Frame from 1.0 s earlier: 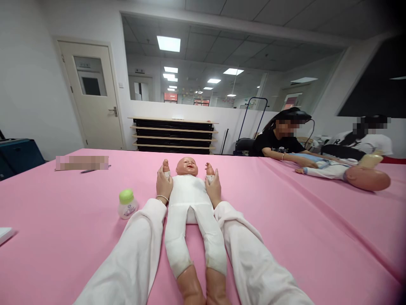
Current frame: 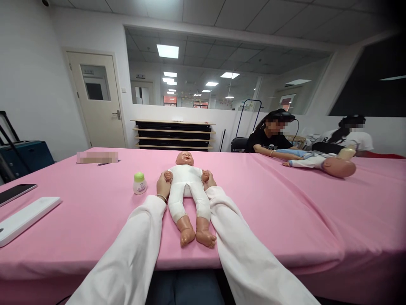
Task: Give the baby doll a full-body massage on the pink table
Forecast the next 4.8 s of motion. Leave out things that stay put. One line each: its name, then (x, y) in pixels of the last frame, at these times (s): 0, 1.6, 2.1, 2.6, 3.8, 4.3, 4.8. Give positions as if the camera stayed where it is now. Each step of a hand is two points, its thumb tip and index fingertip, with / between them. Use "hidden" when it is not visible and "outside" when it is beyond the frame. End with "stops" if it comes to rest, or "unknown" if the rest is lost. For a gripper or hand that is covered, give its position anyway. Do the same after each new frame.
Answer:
left hand: (170, 179)/(168, 171) (170, 172)/(159, 161) (167, 183)/(169, 179) (173, 173)/(170, 164) (171, 166)/(163, 157) (171, 175)/(161, 165) (169, 180)/(168, 172)

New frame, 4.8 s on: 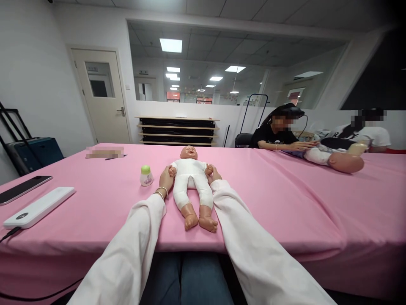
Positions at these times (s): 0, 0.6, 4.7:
left hand: (174, 173)/(172, 165) (175, 157)/(170, 151) unknown

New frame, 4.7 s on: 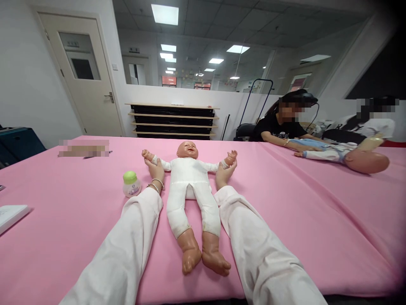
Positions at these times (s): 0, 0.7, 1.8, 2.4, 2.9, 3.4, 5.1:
right hand: (222, 162)/(231, 154) (204, 169)/(197, 159) (221, 161)/(231, 156) (201, 162)/(197, 158) (210, 162)/(213, 152) (230, 164)/(236, 162) (228, 164)/(234, 161)

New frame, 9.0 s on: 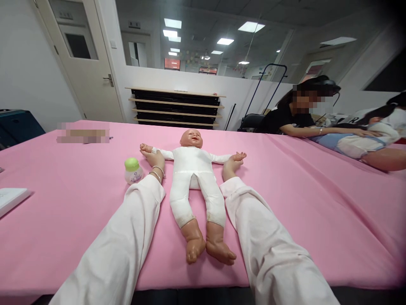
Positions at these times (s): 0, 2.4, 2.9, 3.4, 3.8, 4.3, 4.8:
left hand: (156, 150)/(140, 146) (157, 151)/(153, 141) (150, 151)/(143, 146) (151, 149)/(146, 142) (149, 150)/(145, 144) (149, 151)/(146, 142) (154, 146)/(140, 142)
right hand: (236, 153)/(239, 149) (221, 148)/(225, 144) unknown

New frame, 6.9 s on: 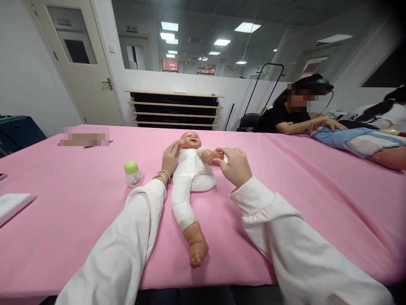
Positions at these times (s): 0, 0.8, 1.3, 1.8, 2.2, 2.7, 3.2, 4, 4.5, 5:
left hand: (178, 150)/(179, 141) (162, 152)/(147, 141) (158, 154)/(142, 152) unknown
right hand: (215, 158)/(215, 153) (247, 224)/(250, 214) (238, 252)/(241, 242) (228, 166)/(231, 162) (217, 162)/(220, 159) (241, 231)/(245, 223) (244, 233)/(242, 230) (213, 156)/(216, 153) (239, 230)/(243, 223) (226, 257)/(232, 238)

